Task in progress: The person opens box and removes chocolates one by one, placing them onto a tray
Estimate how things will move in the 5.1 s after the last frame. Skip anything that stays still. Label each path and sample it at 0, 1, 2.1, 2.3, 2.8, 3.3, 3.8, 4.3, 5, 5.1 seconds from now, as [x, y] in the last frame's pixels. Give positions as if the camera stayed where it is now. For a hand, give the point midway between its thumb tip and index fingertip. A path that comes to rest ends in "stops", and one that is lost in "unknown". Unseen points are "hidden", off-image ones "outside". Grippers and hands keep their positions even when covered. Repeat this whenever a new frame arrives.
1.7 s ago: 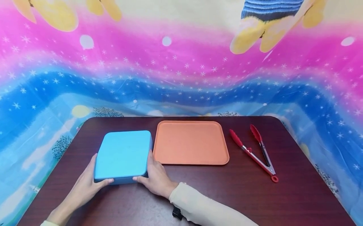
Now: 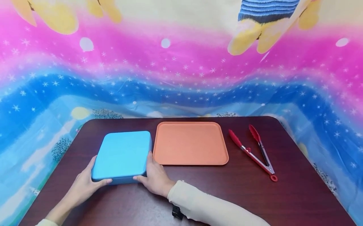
light blue box lid: [122, 154] [123, 149] [124, 142] [125, 140] [127, 139] [129, 145] [129, 153] [127, 165] [121, 180] [120, 183]
blue box base: [123, 161] [121, 157] [125, 149] stops
left hand: [104, 165] [105, 159] [108, 150] [109, 148] [109, 148] [103, 147] [103, 153] [100, 163] [95, 179] [93, 181]
right hand: [143, 162] [144, 157] [147, 150] [148, 148] [153, 143] [157, 148] [157, 155] [155, 169] [151, 184] [149, 187]

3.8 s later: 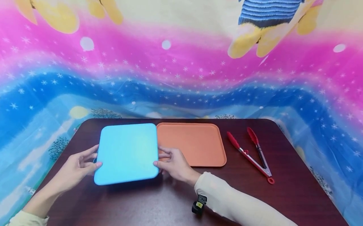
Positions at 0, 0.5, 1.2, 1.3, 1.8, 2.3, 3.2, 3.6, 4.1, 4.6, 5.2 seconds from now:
light blue box lid: [127, 153] [125, 166] [119, 181] [117, 184] [109, 196] [101, 204] [96, 202] [95, 202] [99, 202] stops
left hand: [101, 153] [97, 163] [93, 179] [91, 181] [82, 190] [71, 203] [68, 202] [69, 200] [71, 192] [82, 157] [90, 143]
right hand: [156, 155] [153, 170] [149, 185] [147, 188] [140, 202] [132, 214] [126, 208] [124, 204] [128, 198] [155, 189] [188, 178]

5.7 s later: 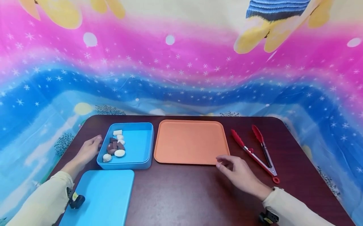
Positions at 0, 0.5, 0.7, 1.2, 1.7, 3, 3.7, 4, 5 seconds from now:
red and steel tongs: [259, 153] [259, 153] [259, 153] [259, 152] [261, 151] [227, 143] [198, 144] [181, 144] [161, 143]
left hand: [100, 135] [107, 134] [109, 133] [107, 134] [106, 135] [107, 134] stops
right hand: [218, 162] [246, 150] [256, 150] [262, 156] [266, 154] [233, 148] [202, 145] [184, 146] [166, 147]

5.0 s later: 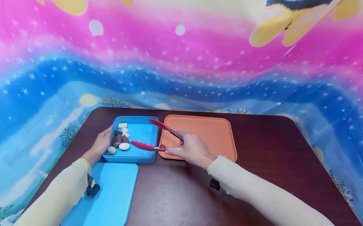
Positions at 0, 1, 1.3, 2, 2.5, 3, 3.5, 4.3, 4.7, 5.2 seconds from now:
red and steel tongs: [167, 140] [152, 143] [150, 145] [148, 147] [154, 143] [161, 141] [169, 137] [193, 132] [198, 131] [198, 131]
oval white chocolate: [124, 146] [124, 146] [124, 146] [124, 146] [127, 139] [134, 135] [143, 129] [168, 121] [175, 121] [177, 122]
right hand: [171, 144] [156, 144] [154, 147] [152, 149] [158, 147] [166, 146] [175, 140] [197, 134] [202, 134] [201, 136]

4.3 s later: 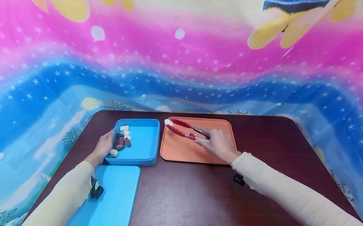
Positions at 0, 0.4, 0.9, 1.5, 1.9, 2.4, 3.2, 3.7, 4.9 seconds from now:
red and steel tongs: [193, 133] [199, 133] [199, 132] [196, 129] [190, 129] [174, 136] [158, 141] [146, 145] [142, 146]
oval white chocolate: [168, 122] [176, 123] stops
right hand: [198, 136] [202, 135] [202, 137] [200, 133] [192, 133] [178, 138] [160, 142] [149, 146] [145, 148]

